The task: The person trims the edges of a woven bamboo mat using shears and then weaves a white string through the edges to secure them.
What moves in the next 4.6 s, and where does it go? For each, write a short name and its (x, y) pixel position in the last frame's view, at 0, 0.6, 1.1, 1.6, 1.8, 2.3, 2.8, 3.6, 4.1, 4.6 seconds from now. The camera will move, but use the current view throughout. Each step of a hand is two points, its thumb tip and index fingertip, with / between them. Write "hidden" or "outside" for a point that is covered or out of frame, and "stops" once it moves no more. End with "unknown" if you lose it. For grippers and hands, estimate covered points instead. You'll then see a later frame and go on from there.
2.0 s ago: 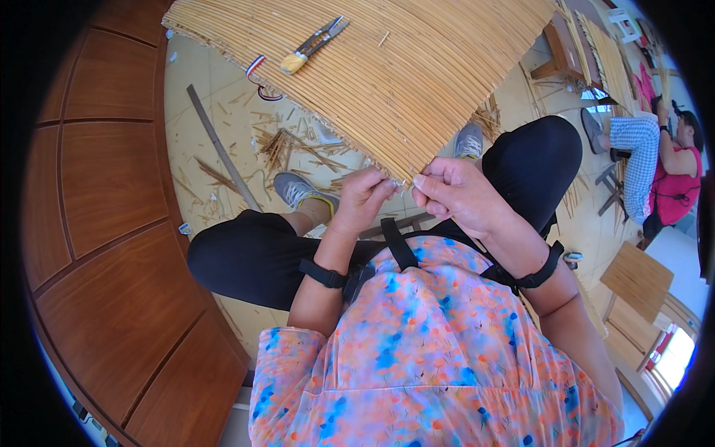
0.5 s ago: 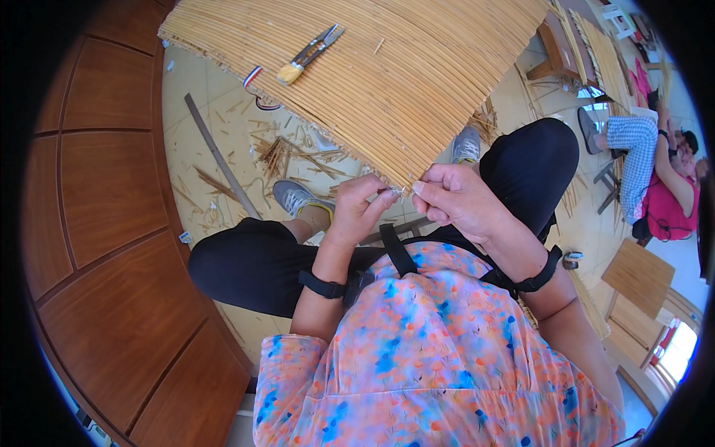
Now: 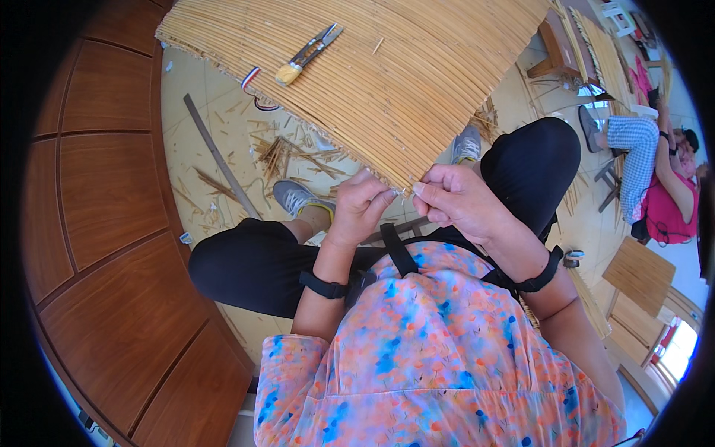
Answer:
woven bamboo mat: (372, 61) (373, 62) (373, 59) (372, 59) (372, 58) (372, 58) (372, 55) (368, 44) stops
left hand: (394, 192)/(398, 182) (393, 195)/(398, 187) (392, 200)/(393, 194) (395, 192)/(393, 188) (396, 193)/(392, 188) (391, 194)/(388, 194) (387, 181)/(393, 178) (399, 159)/(403, 170) (401, 163)/(404, 164) (402, 163)/(402, 159)

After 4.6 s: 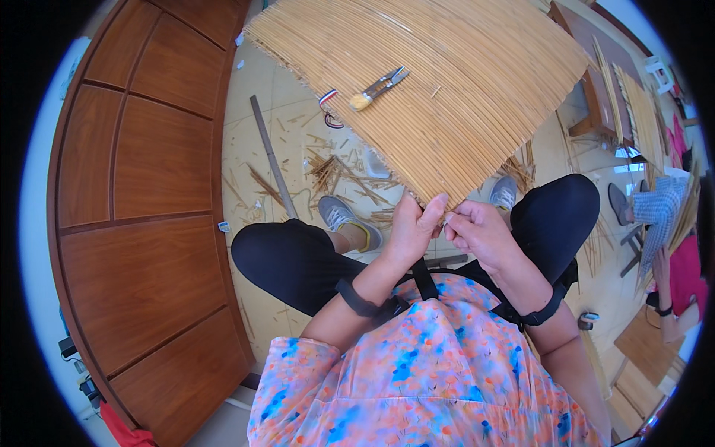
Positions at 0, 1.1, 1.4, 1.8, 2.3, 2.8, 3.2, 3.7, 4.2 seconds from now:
left hand: (442, 195)/(442, 193) (386, 140)/(388, 157) (397, 142)/(400, 157) (387, 141)/(389, 160) (361, 154)/(357, 154) (448, 218)/(449, 210) (455, 219)/(456, 211) (455, 197)/(456, 189) (140, 92)/(169, 76)

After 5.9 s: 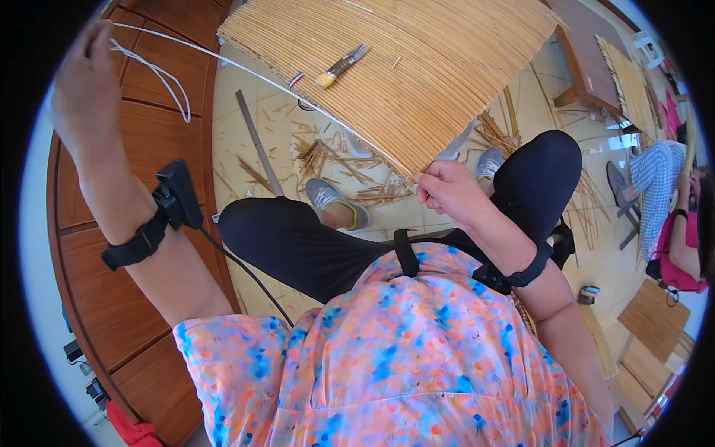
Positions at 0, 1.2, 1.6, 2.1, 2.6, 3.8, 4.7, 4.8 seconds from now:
right hand: (415, 177)/(419, 187) (415, 178)/(409, 191) (414, 179)/(408, 190) (413, 180)/(408, 190) (413, 181)/(408, 191) (415, 183)/(407, 192) (410, 181)/(403, 187) (410, 181)/(401, 187)

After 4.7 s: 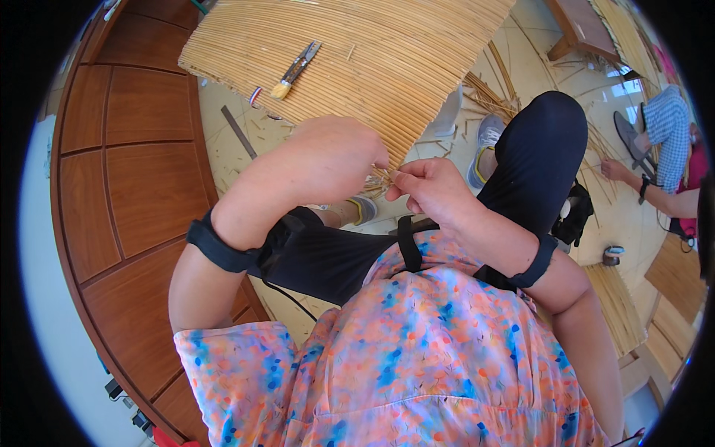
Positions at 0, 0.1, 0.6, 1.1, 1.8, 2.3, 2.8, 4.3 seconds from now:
white string: hidden hidden hidden hidden hidden (372, 169) hidden (359, 154)
thin golden weaving needle: (380, 173) (380, 173) (372, 168) (378, 172) hidden hidden hidden (417, 193)
left hand: (360, 168)/(370, 169) (358, 168)/(372, 167) (356, 169)/(377, 166) (361, 166)/(369, 161) (374, 166)/(375, 160) (359, 163)/(352, 156) (374, 166)/(364, 160) (403, 175)/(406, 166)

